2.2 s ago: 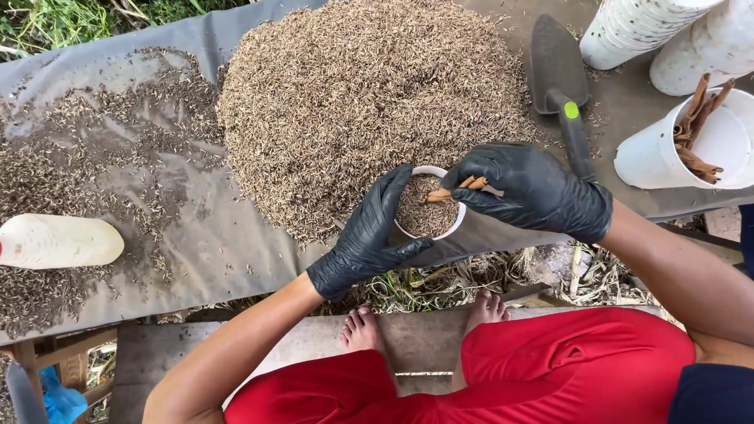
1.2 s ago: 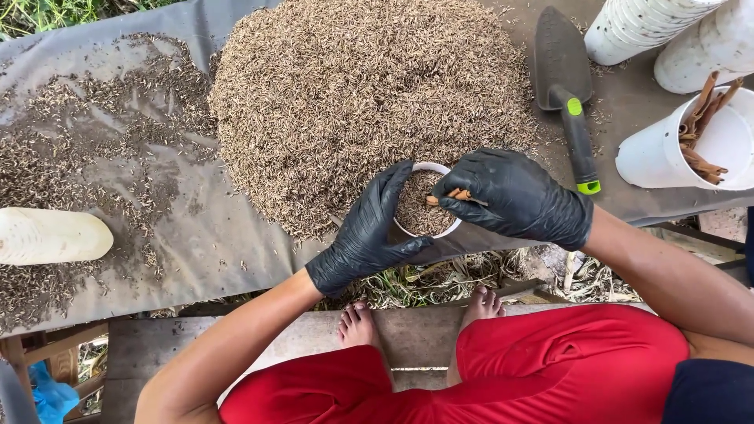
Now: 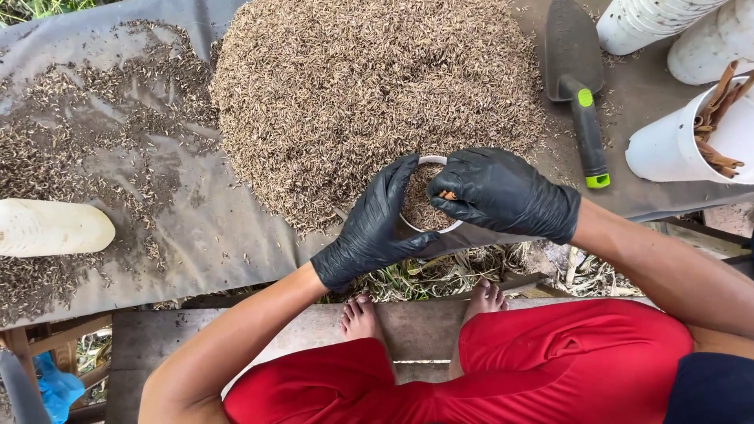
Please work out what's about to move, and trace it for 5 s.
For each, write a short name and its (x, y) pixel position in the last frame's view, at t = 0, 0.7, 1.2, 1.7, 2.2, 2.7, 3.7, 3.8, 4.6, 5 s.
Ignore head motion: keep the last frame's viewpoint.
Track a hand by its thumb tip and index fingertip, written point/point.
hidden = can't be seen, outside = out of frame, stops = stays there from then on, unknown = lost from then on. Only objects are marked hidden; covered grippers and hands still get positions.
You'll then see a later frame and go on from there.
left hand: (446, 237)/(414, 153) (447, 240)/(417, 156) (437, 245)/(424, 209) (429, 243)/(429, 185) (430, 244)/(432, 186) (438, 246)/(431, 207) (426, 240)/(429, 198) (426, 242)/(427, 196) (427, 239)/(418, 202) (426, 242)/(422, 206)
right hand: (431, 202)/(430, 193) (436, 208)/(431, 189) (470, 233)/(475, 188) (457, 241)/(458, 206) (453, 238)/(430, 191) (436, 224)/(437, 197) (460, 229)/(457, 199) (455, 225)/(451, 210) (453, 242)/(438, 207) (453, 257)/(437, 213)

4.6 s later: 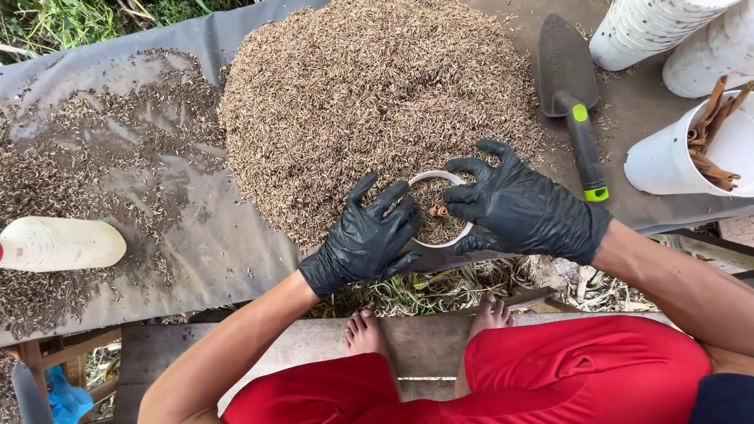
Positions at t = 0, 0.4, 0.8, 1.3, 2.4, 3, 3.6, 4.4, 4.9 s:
left hand: (425, 253)/(417, 216) (424, 256)/(420, 221) (417, 265)/(429, 231) (425, 266)/(433, 231) (428, 265)/(425, 219) (429, 251)/(428, 204) (416, 243)/(424, 204) (431, 268)/(437, 225) (431, 258)/(436, 225)
right hand: (451, 256)/(436, 221) (452, 271)/(436, 227) (451, 287)/(437, 239) (459, 230)/(455, 231) (462, 240)/(453, 222) (462, 239)/(443, 208) (457, 241)/(445, 207) (450, 253)/(429, 217) (438, 252)/(414, 219)

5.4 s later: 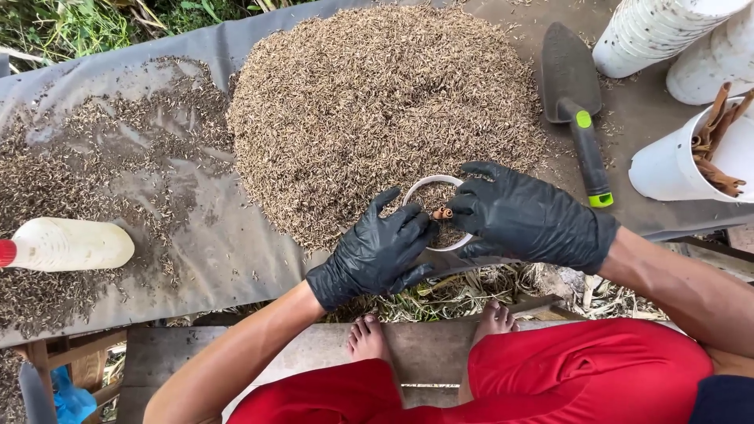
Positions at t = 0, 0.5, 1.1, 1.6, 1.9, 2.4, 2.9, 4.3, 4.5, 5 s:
left hand: (430, 260)/(437, 225) (425, 252)/(426, 234) (429, 242)/(415, 248) (430, 251)/(418, 242) (441, 268)/(424, 240) (429, 236)/(430, 203) (427, 254)/(434, 202) (424, 252)/(417, 215) (425, 257)/(410, 225) (434, 255)/(415, 227)
right hand: (453, 255)/(438, 222) (456, 228)/(449, 223) (448, 239)/(458, 239) (456, 236)/(453, 231) (458, 240)/(451, 223) (451, 240)/(443, 204) (448, 260)/(435, 198) (446, 239)/(441, 202) (448, 238)/(439, 215) (476, 195)/(457, 205)

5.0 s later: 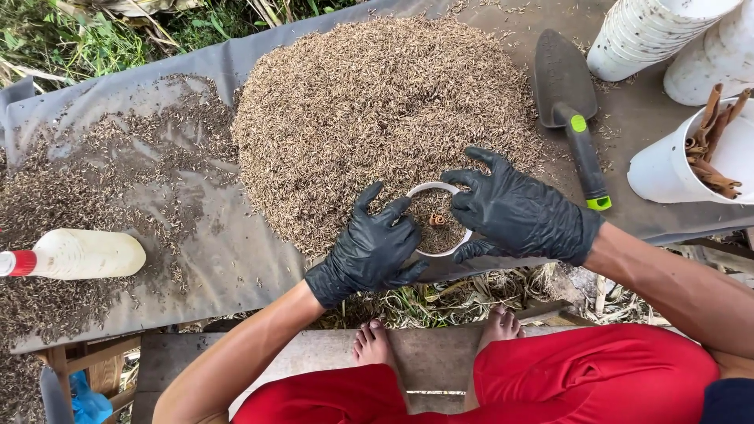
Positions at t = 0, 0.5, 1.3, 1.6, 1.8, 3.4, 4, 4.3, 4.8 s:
left hand: (430, 260)/(413, 234) (401, 266)/(405, 206) (426, 249)/(432, 245) (434, 273)/(425, 251) (426, 261)/(421, 223) (434, 269)/(423, 235) (429, 263)/(427, 220) (426, 263)/(426, 222) (428, 245)/(417, 215)
right hand: (470, 201)/(452, 212) (463, 240)/(458, 215) (440, 237)/(432, 237) (461, 253)/(449, 216) (449, 248)/(441, 206) (442, 254)/(435, 222) (447, 267)/(440, 225) (450, 249)/(433, 214) (460, 262)/(454, 210)

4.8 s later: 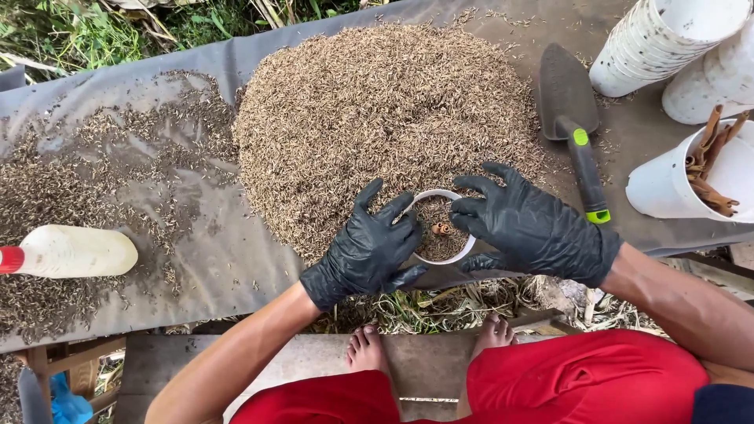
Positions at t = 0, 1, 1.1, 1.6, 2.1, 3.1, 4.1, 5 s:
left hand: (434, 254)/(422, 223) (433, 271)/(411, 251) (436, 267)/(418, 254) (432, 266)/(416, 264) (440, 271)/(437, 257) (443, 272)/(429, 245) (438, 253)/(428, 252) (440, 262)/(425, 257)
right hand: (462, 271)/(458, 219) (462, 263)/(459, 236) (456, 263)/(454, 239) (451, 256)/(457, 244) (515, 237)/(516, 223) (464, 274)/(452, 243) (452, 268)/(457, 249) (458, 251)/(466, 247)

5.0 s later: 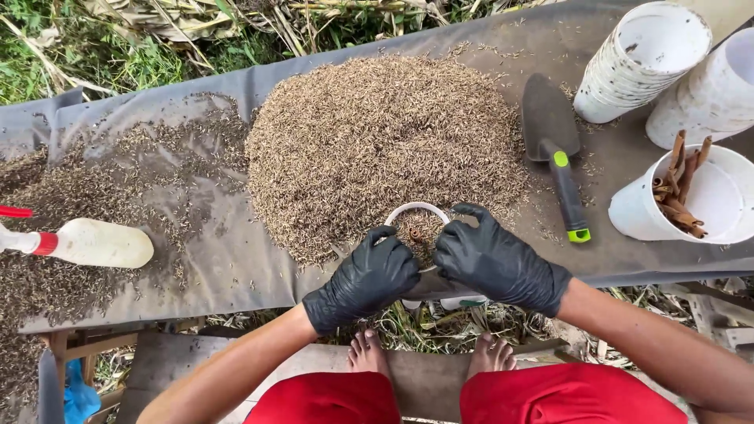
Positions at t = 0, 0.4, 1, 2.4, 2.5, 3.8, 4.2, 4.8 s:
left hand: (420, 271)/(407, 266) (396, 259)/(401, 255) (391, 259)/(399, 257) (420, 276)/(406, 269) (424, 281)/(411, 274) (411, 283)/(406, 271) (413, 253)/(414, 254) (404, 250)/(400, 251)
right hand: (437, 261)/(445, 257) (460, 220)/(451, 217) (439, 277)/(443, 268) (435, 268)/(440, 272) (431, 278)/(436, 276) (437, 274)/(432, 260) (460, 245)/(459, 231) (436, 276)/(441, 273)

